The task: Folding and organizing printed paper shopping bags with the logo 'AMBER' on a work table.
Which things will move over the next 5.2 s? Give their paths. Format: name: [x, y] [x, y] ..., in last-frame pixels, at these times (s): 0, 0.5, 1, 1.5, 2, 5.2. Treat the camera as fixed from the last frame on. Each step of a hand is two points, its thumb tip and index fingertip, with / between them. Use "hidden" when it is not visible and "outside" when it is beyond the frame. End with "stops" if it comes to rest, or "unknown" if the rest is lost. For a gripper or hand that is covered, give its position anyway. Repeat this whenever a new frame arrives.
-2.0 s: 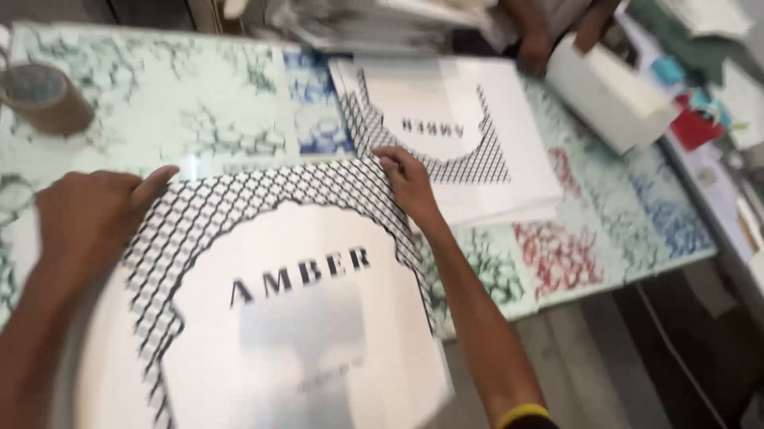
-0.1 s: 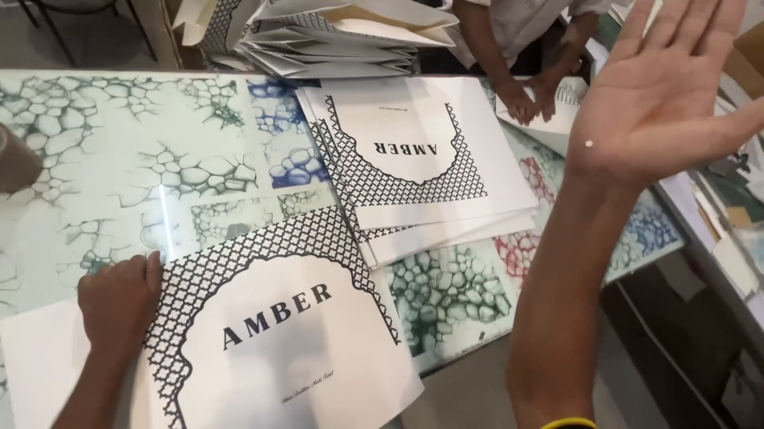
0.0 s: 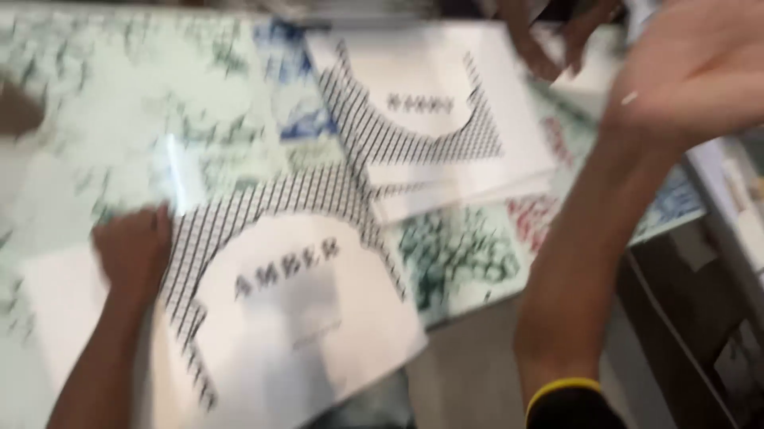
white AMBER paper bag with black lattice print: [281, 304] [268, 327] [278, 324] [280, 280] [278, 350] [261, 359]
left hand: [168, 222]/[155, 241] [157, 230]/[147, 252] [166, 228]/[150, 251] [210, 176]/[214, 159] [308, 318]/[313, 271] [153, 400]/[52, 383]
right hand: outside [647, 116]/[659, 55] [302, 212]/[324, 164] [292, 212]/[311, 170] [286, 245]/[302, 200] [74, 279]/[95, 278]

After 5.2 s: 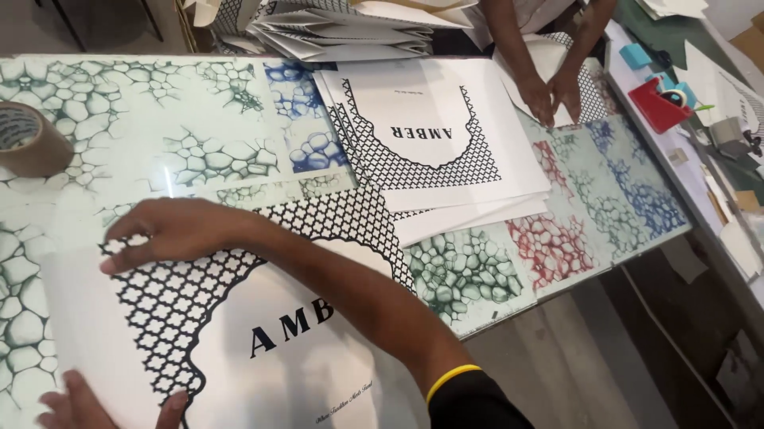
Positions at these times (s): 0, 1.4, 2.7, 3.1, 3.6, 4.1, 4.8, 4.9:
white AMBER paper bag with black lattice print: [281, 352] [251, 358] [220, 353] [225, 356] [237, 354] [225, 348] [274, 374] [271, 394]
left hand: [175, 395]/[77, 380] [118, 382]/[96, 377] [72, 410]/[58, 396] [134, 302]/[94, 278] [153, 288]/[112, 260] [138, 265]/[90, 271] [100, 289]/[341, 190] [206, 237]/[350, 173]
right hand: [105, 274]/[120, 274] [333, 185]/[329, 198] [288, 230]/[319, 181] [290, 234]/[309, 184] [295, 239]/[314, 185] [317, 298]/[335, 241] [322, 279]/[343, 221] [316, 289]/[332, 231]

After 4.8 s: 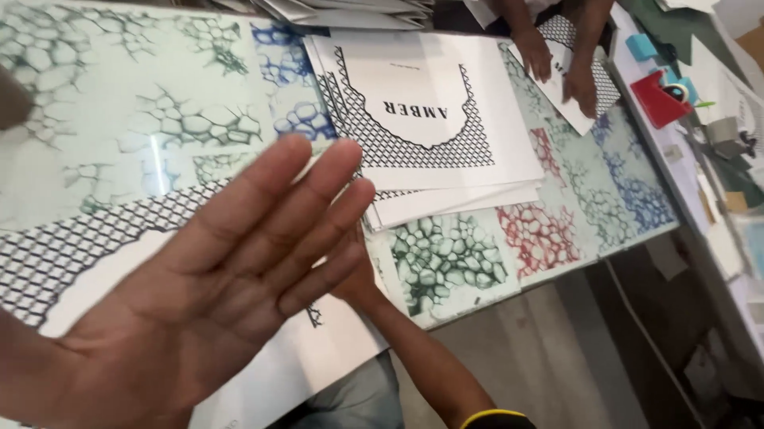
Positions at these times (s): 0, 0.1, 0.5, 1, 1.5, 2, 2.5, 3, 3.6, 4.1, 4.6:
white AMBER paper bag with black lattice print: [233, 357] [228, 378] [209, 317] [180, 339] [196, 321] [191, 335] [197, 336] [190, 330] [188, 327] [174, 331] [181, 322]
left hand: outside/[295, 154] [150, 202]/[312, 139] [60, 229]/[273, 160] [102, 195]/[235, 175] [13, 257]/[136, 72] [390, 239]/[432, 253] [359, 279]/[412, 290] [230, 298]/[364, 262] [249, 248]/[339, 229] [332, 90]/[542, 100] [339, 150]/[549, 181]
right hand: [293, 261]/[321, 203] [286, 271]/[308, 212] [305, 266]/[328, 211] [286, 278]/[310, 222] [291, 272]/[313, 219] [296, 275]/[319, 226] [299, 271]/[320, 220] [297, 270]/[316, 218] [315, 259]/[323, 218] [296, 286]/[315, 238] [287, 266]/[309, 213]

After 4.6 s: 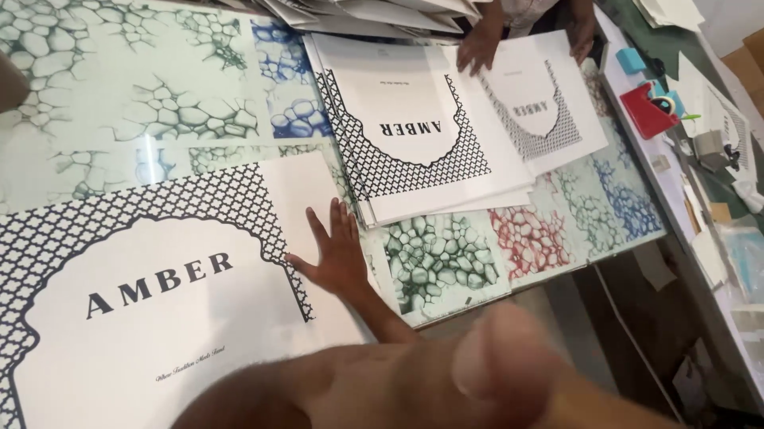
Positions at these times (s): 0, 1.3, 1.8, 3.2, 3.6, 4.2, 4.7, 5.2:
white AMBER paper bag with black lattice print: [179, 312] [186, 321] [181, 322] [181, 309] [181, 315] [181, 294] [236, 277] [249, 279]
left hand: [350, 135]/[557, 171] [305, 226]/[371, 227] [238, 237]/[226, 211] [59, 257]/[39, 269] unknown
right hand: [286, 259]/[310, 207] [297, 260]/[320, 212] [291, 267]/[315, 213] [314, 308]/[355, 251] [315, 307]/[359, 252] [323, 267]/[361, 237] [364, 250]/[354, 247] [351, 263]/[365, 228]

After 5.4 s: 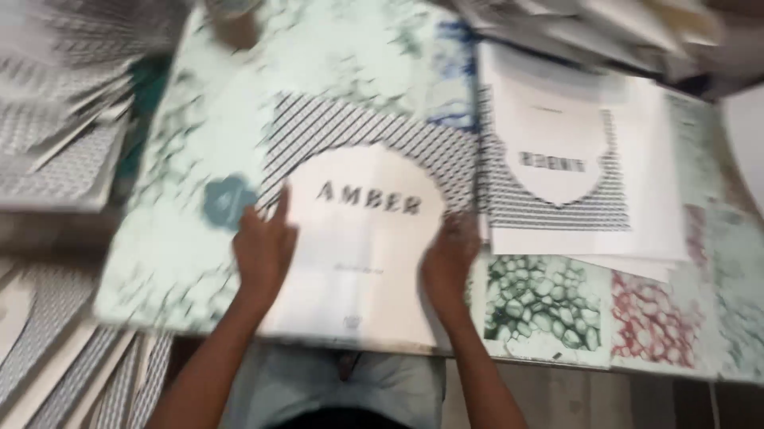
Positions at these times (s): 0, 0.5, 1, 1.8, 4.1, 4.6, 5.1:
white AMBER paper bag with black lattice print: [364, 229] [370, 235] [362, 230] [327, 208] [318, 236] [311, 232] [316, 225]
left hand: [290, 225]/[286, 185] [323, 198]/[326, 159] [331, 155]/[327, 114] [249, 233]/[217, 193] [289, 195]/[262, 145] [293, 179]/[262, 128] [302, 210]/[242, 139]
right hand: [421, 245]/[446, 212] [408, 190]/[429, 148] [393, 190]/[412, 143] [400, 190]/[423, 153] [334, 383]/[319, 343] [313, 341]/[324, 274] [308, 336]/[323, 268]

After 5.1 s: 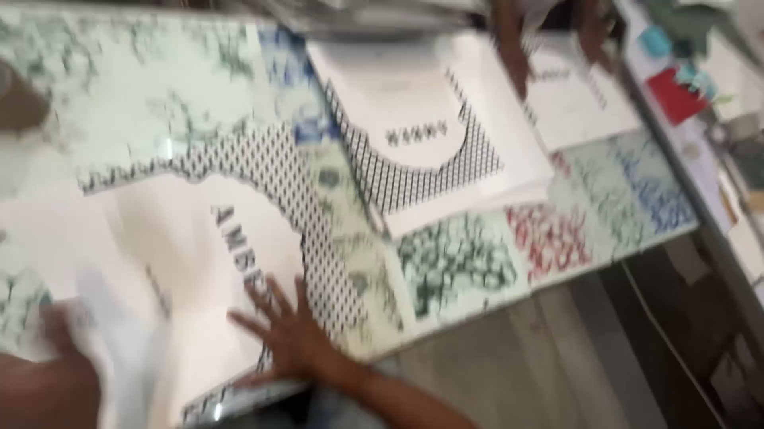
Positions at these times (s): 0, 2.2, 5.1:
white AMBER paper bag with black lattice print: [197, 274] [203, 303] [206, 304]
left hand: [159, 267]/[45, 216] [159, 428]/[160, 401] [221, 406]/[208, 367]
right hand: [242, 389]/[232, 312] [233, 379]/[222, 341] [238, 377]/[227, 329]

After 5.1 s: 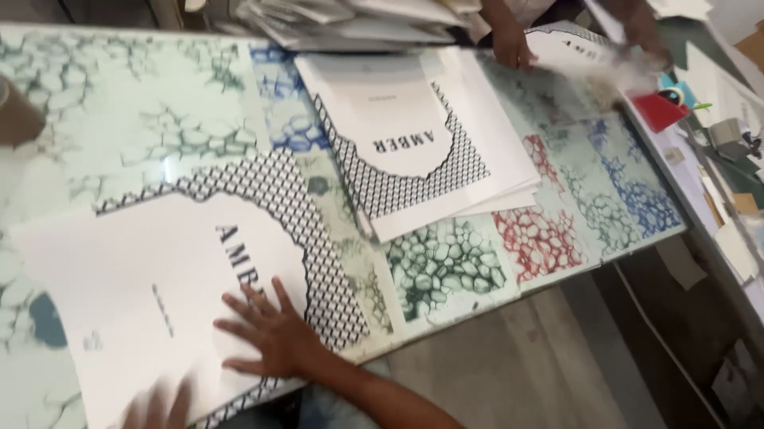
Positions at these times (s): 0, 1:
left hand: [212, 395]/[200, 357] [175, 339]/[159, 318]

